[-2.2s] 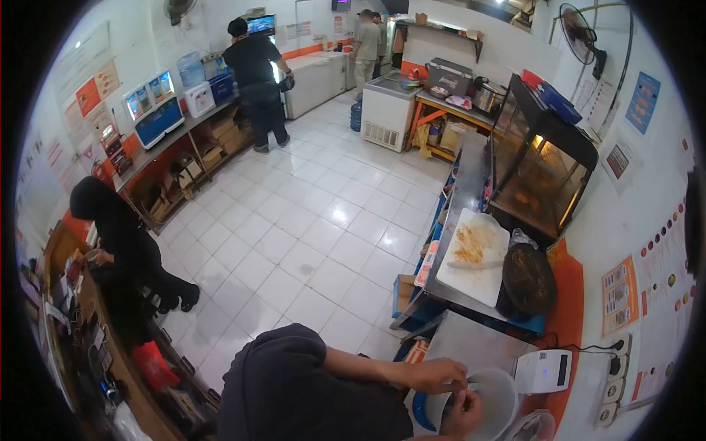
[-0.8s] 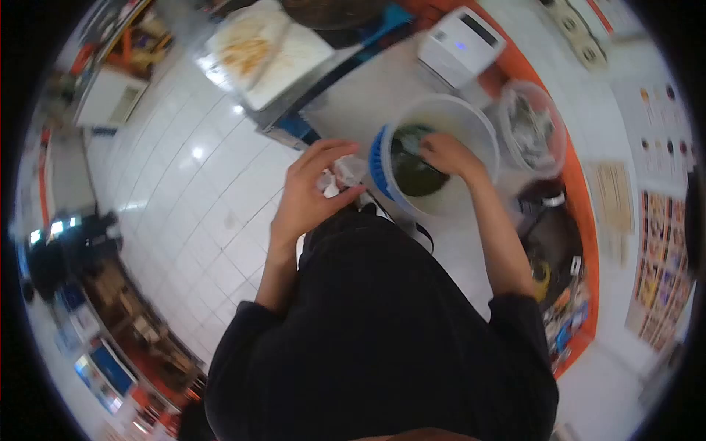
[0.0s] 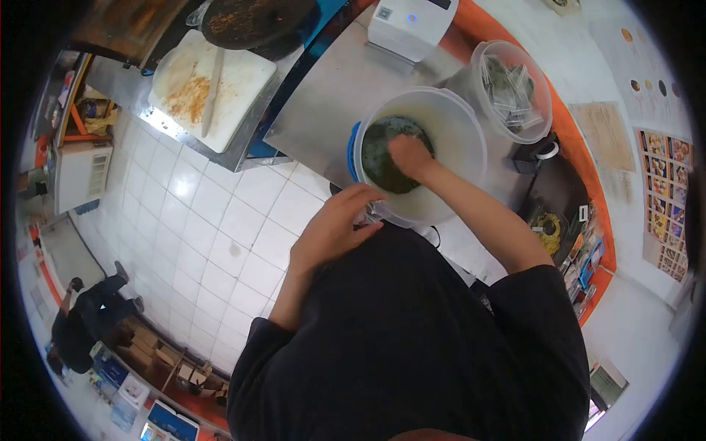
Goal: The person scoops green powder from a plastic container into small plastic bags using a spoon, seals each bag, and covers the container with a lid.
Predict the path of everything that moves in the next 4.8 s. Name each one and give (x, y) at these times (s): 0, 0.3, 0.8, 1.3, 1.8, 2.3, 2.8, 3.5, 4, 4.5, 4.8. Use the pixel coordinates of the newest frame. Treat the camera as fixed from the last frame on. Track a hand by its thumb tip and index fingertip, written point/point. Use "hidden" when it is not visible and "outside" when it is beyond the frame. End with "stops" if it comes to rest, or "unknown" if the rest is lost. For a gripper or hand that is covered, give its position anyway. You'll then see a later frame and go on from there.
black measuring spoon: (392, 130) (392, 124) (400, 136) (407, 148) (405, 177) (399, 159) (417, 162) (457, 183) (442, 179) hidden hidden
small clear zip bag: (371, 211) (368, 208) (366, 204) (362, 205) (364, 202) (346, 194) (353, 178) (435, 182) (395, 178) (401, 199) (389, 211)
bunch of empty clear zip bags: hidden hidden (352, 213) (350, 211) (351, 213) (321, 207) hidden hidden hidden hidden (356, 222)
left hand: (380, 226)/(386, 197) (377, 222)/(382, 192) (375, 219)/(378, 190) (376, 219)/(378, 189) (375, 217)/(378, 188) (359, 211)/(356, 172) (359, 192)/(362, 153) (440, 203)/(438, 157) (409, 197)/(403, 146) (398, 228)/(406, 174) (386, 225)/(382, 182)
right hand: (395, 154)/(397, 153) (401, 144)/(404, 145) (392, 155)/(389, 153) (404, 167)/(402, 167) (412, 181)/(409, 179) (414, 163)/(408, 159) (431, 163)/(426, 158) (467, 210)/(459, 200) (480, 211)/(473, 193) (418, 199)/(414, 175) (424, 204)/(425, 196)

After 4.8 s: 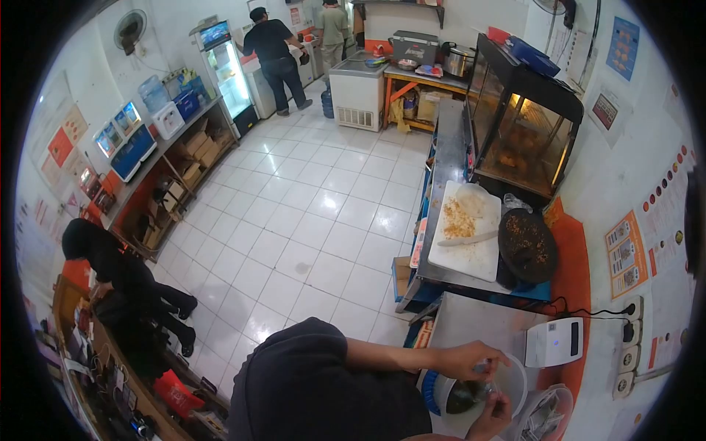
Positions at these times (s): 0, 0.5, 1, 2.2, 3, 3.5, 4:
small clear zip bag: (485, 380) (484, 390) (489, 397) hidden hidden hidden hidden
small clear zip bag: hidden hidden hidden (483, 364) (494, 378) (489, 383) (490, 372)
bunch of empty clear zip bags: (481, 366) (479, 376) (481, 380) (480, 348) hidden hidden hidden
left hand: (488, 379)/(508, 365) (485, 390)/(498, 382) (484, 397)/(495, 390) (485, 362)/(489, 352) (473, 383)/(483, 381) (488, 381)/(495, 376) (486, 376)/(506, 368)
right hand: (492, 395)/(492, 395) (487, 400)/(488, 401) (492, 408)/(491, 413) (475, 369)/(484, 370) (485, 385)/(483, 391) (484, 387)/(480, 393) (494, 376)/(500, 377)

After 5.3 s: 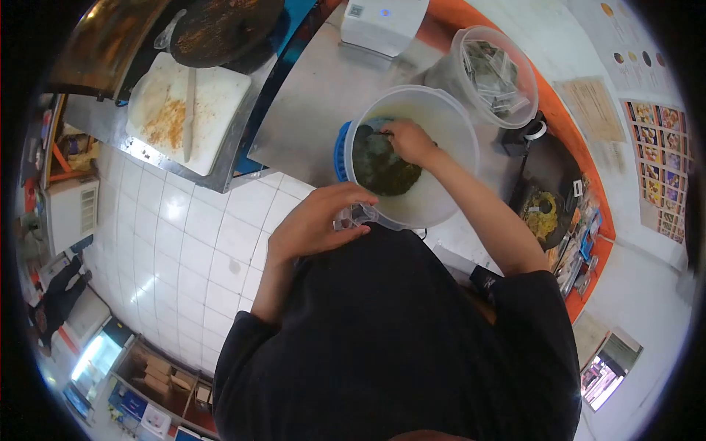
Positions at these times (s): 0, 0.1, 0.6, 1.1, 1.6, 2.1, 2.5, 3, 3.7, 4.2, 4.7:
black measuring spoon: (377, 132) (379, 132) (385, 133) (397, 154) (396, 180) (389, 165) (413, 165) (434, 161) (406, 139) stops
small clear zip bag: (360, 213) (359, 210) (354, 202) (353, 201) (353, 203) (333, 186) (400, 193) (393, 172) (435, 195) (446, 186) hidden
bunch of empty clear zip bags: (343, 220) (344, 216) (339, 207) (338, 205) (336, 208) (306, 199) (341, 192) (381, 186) (384, 195) (381, 175) (404, 180)
left hand: (366, 228)/(378, 199) (365, 227)/(376, 199) (362, 219)/(371, 193) (360, 217)/(366, 192) (361, 220)/(368, 194) (346, 208)/(346, 164) (400, 196)/(418, 157) (401, 182)/(410, 138) (424, 184)/(429, 159) (417, 176)/(409, 147) (432, 180)/(422, 161)
right hand: (392, 147)/(382, 141) (391, 161)/(382, 158) (401, 143)/(390, 142) (391, 167)/(384, 165) (410, 180)/(396, 179) (412, 174)/(399, 169) (449, 175)/(436, 164) (456, 186)/(456, 164) (453, 192)/(455, 186) (481, 191)/(481, 183) (461, 209)/(462, 183)

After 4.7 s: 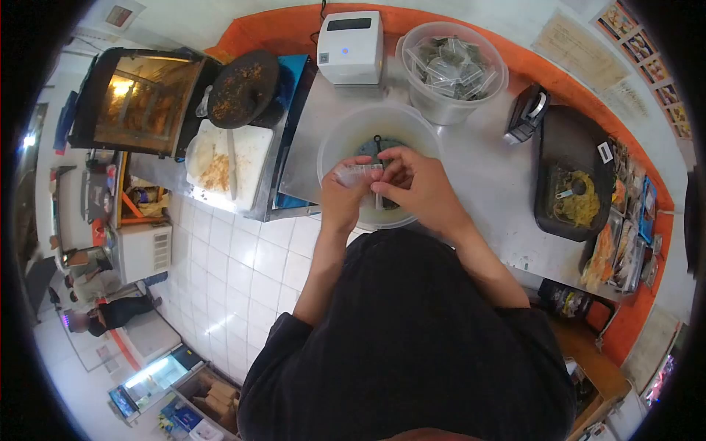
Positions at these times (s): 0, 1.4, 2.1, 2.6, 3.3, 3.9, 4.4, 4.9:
black measuring spoon: (377, 147) hidden hidden hidden (382, 192) (379, 176) (380, 173) (411, 176)
clear plastic tub of green powder: (379, 165) (379, 165) (410, 169) (346, 158) (352, 166) (389, 172) stops
small clear zip bag: (368, 173) (321, 168) (272, 187) (311, 205) (306, 196) (276, 177) (330, 174) (372, 170)
bunch of empty clear zip bags: (349, 175) (301, 176) (261, 197) (302, 210) (297, 203) (263, 187) (309, 182) (360, 178)
left hand: (371, 170)/(365, 158) (310, 170)/(308, 161) (283, 197)/(270, 172) (312, 217)/(319, 193) (310, 209)/(317, 183) (287, 192)/(281, 159) (337, 187)/(338, 147) (378, 182)/(378, 153)
right hand: (381, 183)/(384, 162) (335, 174)/(340, 171) (378, 170)/(382, 169) (413, 162)/(416, 163) (398, 193)/(398, 194) (382, 182)/(383, 182) (401, 177)/(400, 174) (440, 214)/(436, 192)

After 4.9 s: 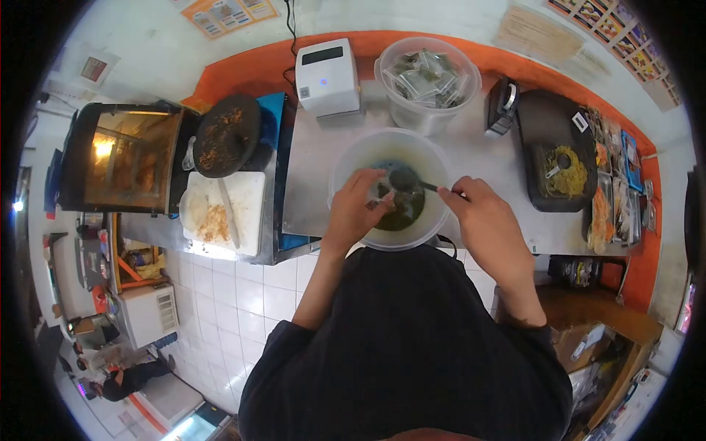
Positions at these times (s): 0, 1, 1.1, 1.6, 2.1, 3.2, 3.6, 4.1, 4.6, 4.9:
black measuring spoon: (426, 185) hidden hidden (360, 210) hidden hidden hidden hidden hidden (364, 209)
small clear zip bag: (382, 190) (398, 207) (404, 206) (413, 133) hidden hidden hidden hidden hidden hidden
small clear zip bag: hidden hidden hidden hidden (372, 199) (387, 173) (381, 182) (366, 188) (324, 211) (320, 235)
bunch of empty clear zip bags: (372, 200) (361, 211) (361, 210) (324, 206) (333, 203) hidden hidden hidden (315, 229) (311, 249)
left hand: (390, 200)/(385, 172) (393, 204)/(388, 189) (397, 205)/(391, 192) (310, 179)/(310, 163) (354, 188)/(343, 182) (385, 207)/(386, 189) (371, 204)/(371, 196) (363, 208)/(361, 196) (336, 219)/(317, 196) (332, 245)/(321, 220)
right hand: (459, 213)/(450, 195) (403, 204)/(404, 200) (404, 205)/(405, 201) (437, 125)/(440, 114) (388, 192)/(382, 180) (383, 202)/(392, 197) (377, 205)/(382, 201) (377, 206)/(380, 201) (334, 199)/(337, 197) (363, 217)/(369, 212)

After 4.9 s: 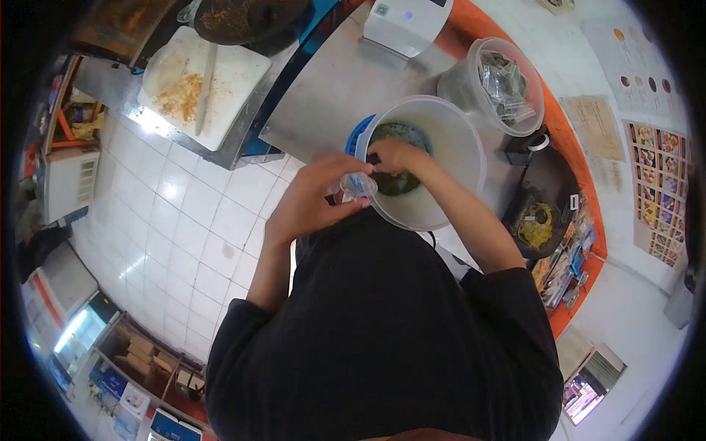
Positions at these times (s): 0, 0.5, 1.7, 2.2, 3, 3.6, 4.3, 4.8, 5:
black measuring spoon: (373, 160) (394, 144) (459, 160) (470, 171) hidden hidden (502, 183) hidden hidden
small clear zip bag: (357, 185) (366, 201) (377, 168) (403, 153) (424, 153) (436, 170) (470, 195) (470, 192) (468, 190)
bunch of empty clear zip bags: (336, 196) (350, 204) (353, 171) hidden hidden (415, 181) (419, 169) (423, 165) (431, 170)
left hand: (366, 204)/(368, 169) (369, 221)/(379, 192) (383, 193)/(395, 147) (409, 165)/(428, 128) (424, 163)/(428, 135) (426, 181)/(451, 149) (452, 180)/(456, 153) (456, 175)/(457, 155) (460, 184)/(461, 166)
right hand: (370, 169)/(376, 166) (381, 147)/(385, 151) (492, 170)/(480, 166) (507, 181)/(495, 176) (463, 214)/(468, 201) (451, 188)/(462, 161) (489, 202)/(485, 194) (486, 198)/(485, 193) (477, 196)/(476, 190)

